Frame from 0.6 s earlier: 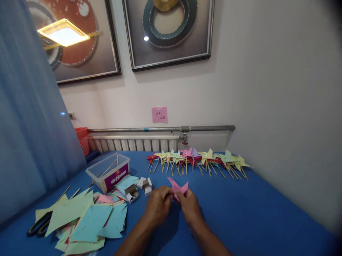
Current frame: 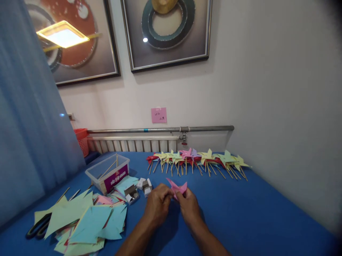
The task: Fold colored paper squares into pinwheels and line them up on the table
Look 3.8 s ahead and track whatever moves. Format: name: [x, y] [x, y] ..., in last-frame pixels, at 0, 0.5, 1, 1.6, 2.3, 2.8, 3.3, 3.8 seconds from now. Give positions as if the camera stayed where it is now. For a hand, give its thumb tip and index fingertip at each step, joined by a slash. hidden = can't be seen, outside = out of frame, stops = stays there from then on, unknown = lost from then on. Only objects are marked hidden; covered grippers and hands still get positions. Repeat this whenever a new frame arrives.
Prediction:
left hand: [170, 194]/[175, 199] [170, 193]/[172, 192] [172, 192]/[173, 193] [172, 190]/[171, 192] [169, 192]/[169, 194] stops

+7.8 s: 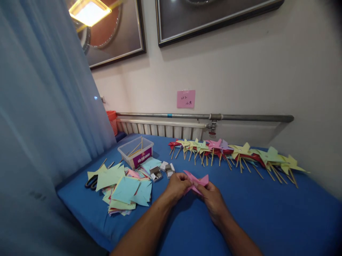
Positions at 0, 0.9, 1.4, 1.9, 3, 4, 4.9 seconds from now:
pink paper pinwheel: [195, 183] [191, 183] [190, 183] [199, 181] [201, 180] stops
thin wooden stick: hidden hidden hidden [167, 154] [189, 182] stops
small metal thumbtack: hidden [190, 183] [190, 183] [197, 180] [198, 180] hidden hidden
right hand: [192, 181]/[191, 179] [189, 182]/[189, 181] [189, 183]/[192, 184] [196, 178]/[198, 180] [197, 178]/[198, 179] [199, 177]/[200, 179] [200, 177]/[201, 179]

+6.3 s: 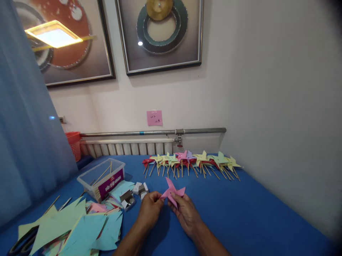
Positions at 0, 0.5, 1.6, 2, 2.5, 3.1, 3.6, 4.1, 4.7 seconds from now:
pink paper pinwheel: [172, 192] [172, 192] [172, 192] [173, 192] [173, 192] [174, 192] [174, 193] [182, 189] [170, 178]
thin wooden stick: [161, 198] [161, 198] [161, 198] [161, 198] [163, 200] [163, 200] [164, 201] [169, 198] [162, 190]
left hand: [165, 196]/[163, 202] [168, 196]/[163, 203] [166, 197]/[163, 204] [166, 198]/[163, 204] [164, 199]/[165, 206] [165, 198]/[166, 206] [166, 198]/[167, 206] [161, 202]/[164, 205] [153, 197]/[157, 201]
right hand: [170, 191]/[172, 192] [170, 191]/[172, 193] [170, 191]/[172, 193] [169, 191]/[172, 193] [170, 190]/[172, 192] [170, 191]/[172, 191] [170, 191]/[173, 192] [178, 187]/[182, 189] [181, 181]/[180, 191]

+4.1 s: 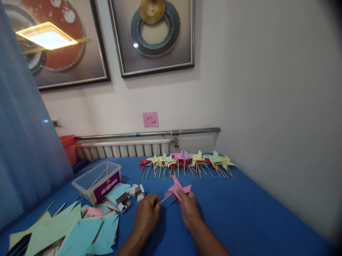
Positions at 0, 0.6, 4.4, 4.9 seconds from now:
pink paper pinwheel: [177, 189] [166, 179] [155, 159] [155, 159]
thin wooden stick: [165, 199] [158, 191] [149, 170] [149, 170]
left hand: [157, 203]/[160, 206] [150, 198]/[153, 202] [152, 181]/[159, 188] [147, 179]/[154, 186]

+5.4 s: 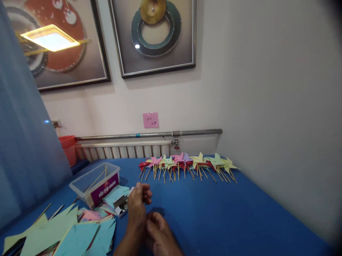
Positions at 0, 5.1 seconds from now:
left hand: [139, 180]/[148, 187] [160, 195]/[160, 205]
right hand: [147, 218]/[145, 223] [156, 202]/[155, 211]

